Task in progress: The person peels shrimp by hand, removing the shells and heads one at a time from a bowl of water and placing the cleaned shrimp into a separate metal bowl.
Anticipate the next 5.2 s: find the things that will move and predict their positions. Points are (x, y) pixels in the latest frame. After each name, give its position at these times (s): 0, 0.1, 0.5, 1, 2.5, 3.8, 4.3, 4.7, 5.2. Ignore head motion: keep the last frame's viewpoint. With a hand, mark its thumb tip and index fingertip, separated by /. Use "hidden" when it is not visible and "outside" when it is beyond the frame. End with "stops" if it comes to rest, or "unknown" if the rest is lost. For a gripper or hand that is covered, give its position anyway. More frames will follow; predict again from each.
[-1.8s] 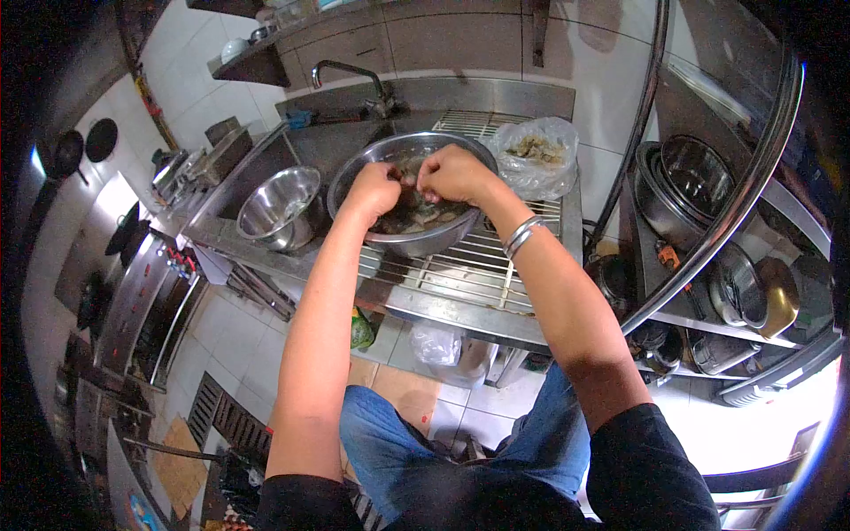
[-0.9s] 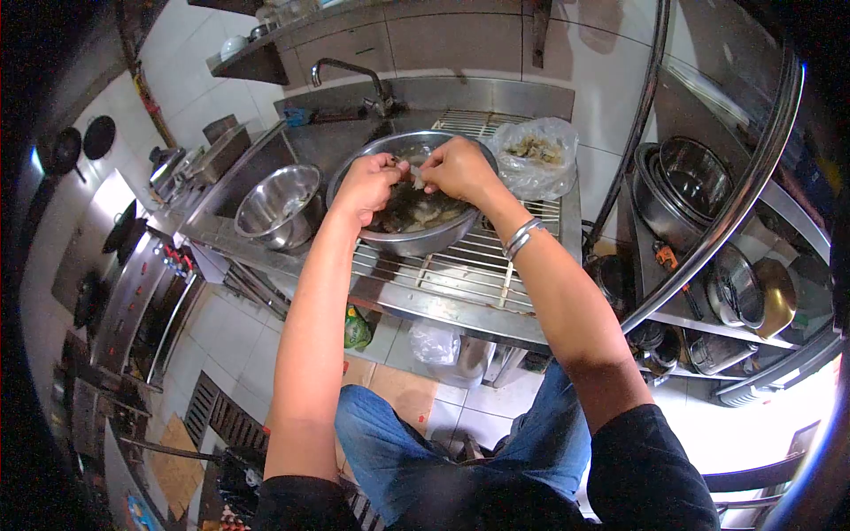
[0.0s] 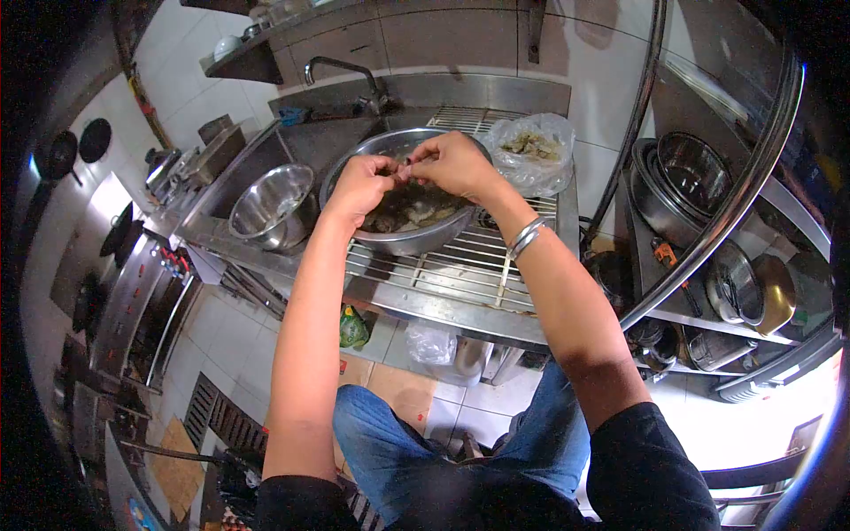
raw grey shrimp: (402, 171) (403, 172) (402, 167) (405, 171) (358, 176) (356, 172) (359, 179) hidden hidden
raw grey shrimp: hidden hidden hidden hidden hidden hidden (392, 180) (393, 159) (391, 159)
left hand: (397, 179)/(409, 169) (397, 182)/(408, 175) (397, 177)/(406, 168) (395, 182)/(405, 174) (357, 133)/(357, 159) (353, 137)/(362, 145) (352, 135)/(362, 147) (387, 156)/(386, 155) (381, 147)/(378, 146)
right hand: (411, 166)/(416, 165) (411, 171)/(418, 168) (412, 174)/(422, 174) (412, 169)/(420, 171) (436, 183)/(421, 177) (421, 129)/(415, 118) (395, 183)/(396, 170) (398, 164)/(399, 154) (396, 157)/(404, 159)

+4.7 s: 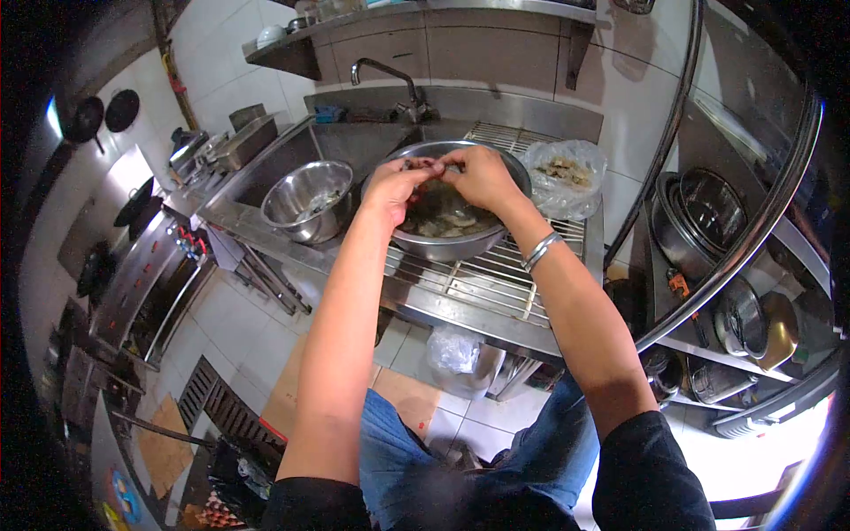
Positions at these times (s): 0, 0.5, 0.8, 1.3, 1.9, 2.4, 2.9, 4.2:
left hand: (433, 164)/(432, 163) (429, 155)/(426, 153) (428, 157)/(420, 161) (422, 158)/(417, 163) (443, 187)/(447, 178) (435, 159)/(432, 160) (443, 165)/(436, 175) (432, 155)/(433, 163)
right hand: (444, 173)/(445, 164) (442, 166)/(448, 169) (444, 169)/(453, 174) (449, 165)/(455, 170) (492, 140)/(504, 120) (448, 167)/(452, 156) (453, 173)/(452, 167) (443, 178)/(451, 178)

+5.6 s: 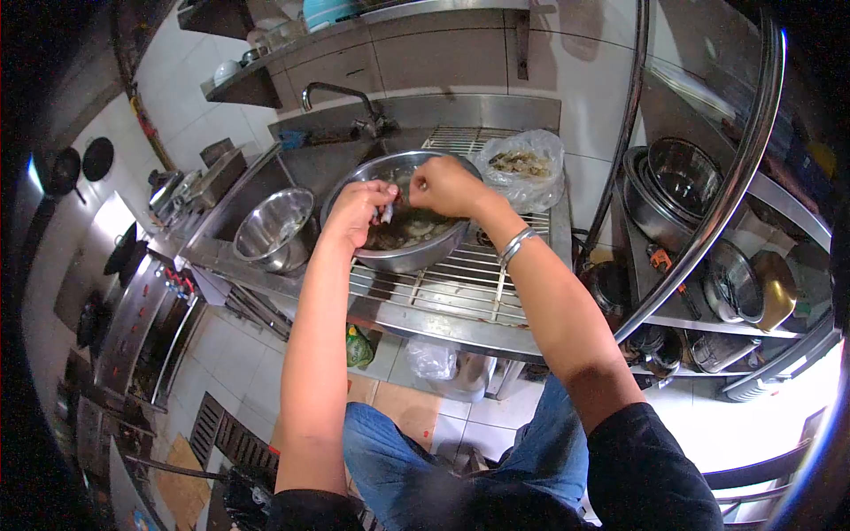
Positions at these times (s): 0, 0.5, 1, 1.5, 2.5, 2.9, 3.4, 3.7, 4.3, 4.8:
raw grey shrimp: (389, 206) (353, 199) hidden hidden hidden hidden hidden hidden hidden hidden
raw grey shrimp: hidden hidden (417, 179) (397, 178) (387, 176) (381, 191) (394, 218) (393, 219) (389, 199) (387, 189)
left hand: (392, 192)/(396, 191) (337, 167)/(346, 179) (368, 163)/(368, 176) (399, 189)/(395, 186) (383, 178)/(384, 177) (384, 190)/(383, 191) (390, 222)/(387, 221) (392, 226)/(390, 223) (386, 200)/(393, 199) (392, 182)/(384, 189)
right hand: (417, 199)/(425, 192) (421, 166)/(431, 164) (414, 193)/(408, 174) (398, 171)/(405, 158) (404, 166)/(402, 160) (411, 156)/(409, 154) (435, 144)/(430, 149) (510, 101)/(505, 99) (402, 195)/(400, 175) (396, 193)/(400, 185)

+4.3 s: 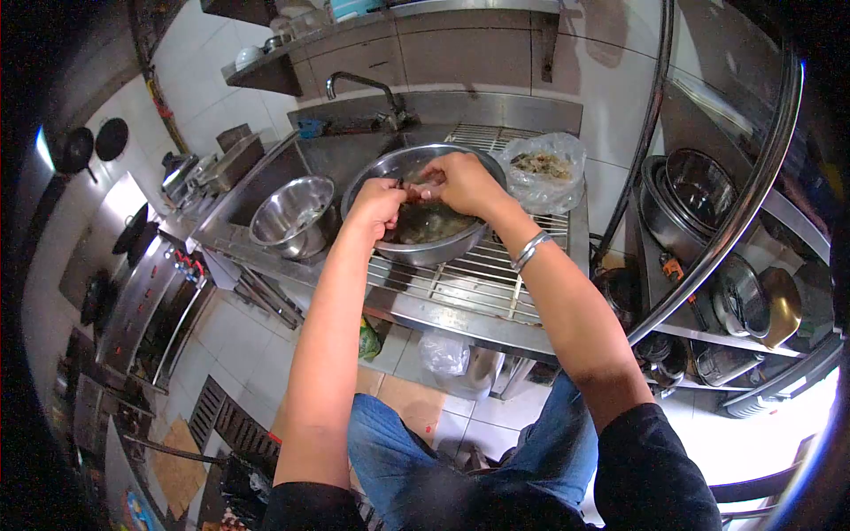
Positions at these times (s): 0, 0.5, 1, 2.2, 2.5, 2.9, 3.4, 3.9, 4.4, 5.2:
left hand: (410, 193)/(416, 191) (417, 174)/(409, 181) (417, 175)/(404, 185) (411, 168)/(407, 175) (413, 172)/(410, 177) (416, 180)/(417, 181) (405, 167)/(406, 173) (412, 182)/(418, 184) (407, 182)/(412, 185) (417, 202)/(423, 198)
right hand: (426, 188)/(425, 168) (421, 186)/(424, 179) (422, 185)/(427, 183) (430, 178)/(429, 181) (428, 186)/(432, 188) (428, 191)/(437, 194) (443, 167)/(442, 169) (427, 198)/(438, 185) (434, 195)/(438, 196) (431, 191)/(442, 188)

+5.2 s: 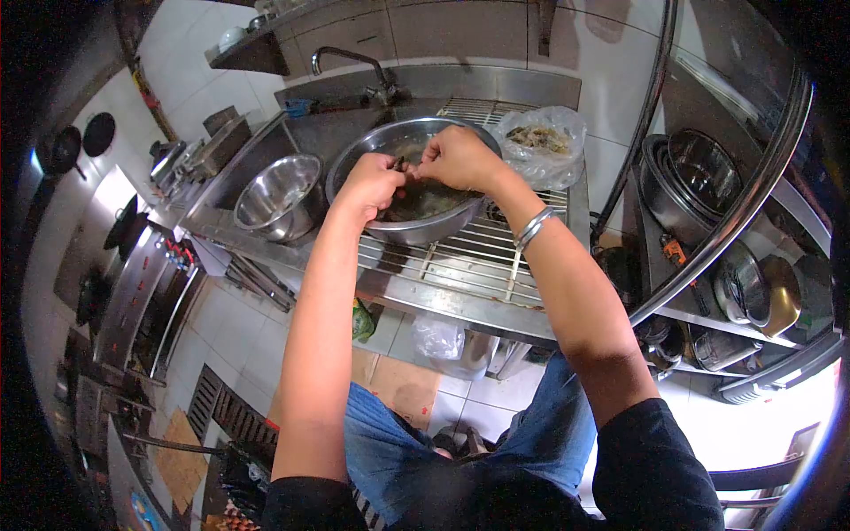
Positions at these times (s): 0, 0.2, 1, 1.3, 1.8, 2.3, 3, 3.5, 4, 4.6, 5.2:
raw grey shrimp: hidden hidden hidden hidden hidden (423, 173) (408, 155) (401, 163) (407, 154) (404, 152) (402, 159)
left hand: (407, 177)/(413, 173) (409, 172)/(414, 168) (371, 130)/(371, 143) (372, 129)/(373, 137) (369, 130)/(367, 145) (373, 132)/(374, 153) (406, 154)/(404, 145) (408, 155)/(396, 163) (417, 156)/(406, 158) (403, 143)/(396, 148) (403, 149)/(393, 157)
right hand: (422, 166)/(433, 163) (422, 153)/(431, 160) (453, 145)/(465, 137) (444, 208)/(448, 199) (463, 147)/(453, 144) (419, 175)/(420, 162) (418, 149)/(422, 141) (446, 111)/(449, 109) (417, 136)/(425, 138) (412, 153)/(414, 148) (409, 156)/(413, 157)

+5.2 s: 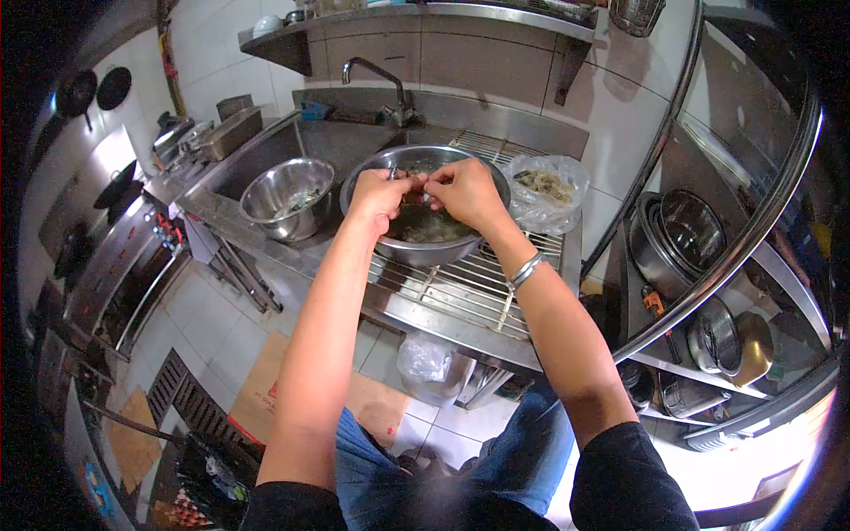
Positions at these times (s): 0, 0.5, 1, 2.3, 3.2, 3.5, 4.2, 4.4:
right hand: (429, 182)/(431, 183) (429, 172)/(433, 190) (443, 164)/(442, 171) (448, 167)/(445, 170) (429, 193)/(437, 183) (432, 195)/(440, 185) (443, 175)/(441, 172) (451, 159)/(447, 160)

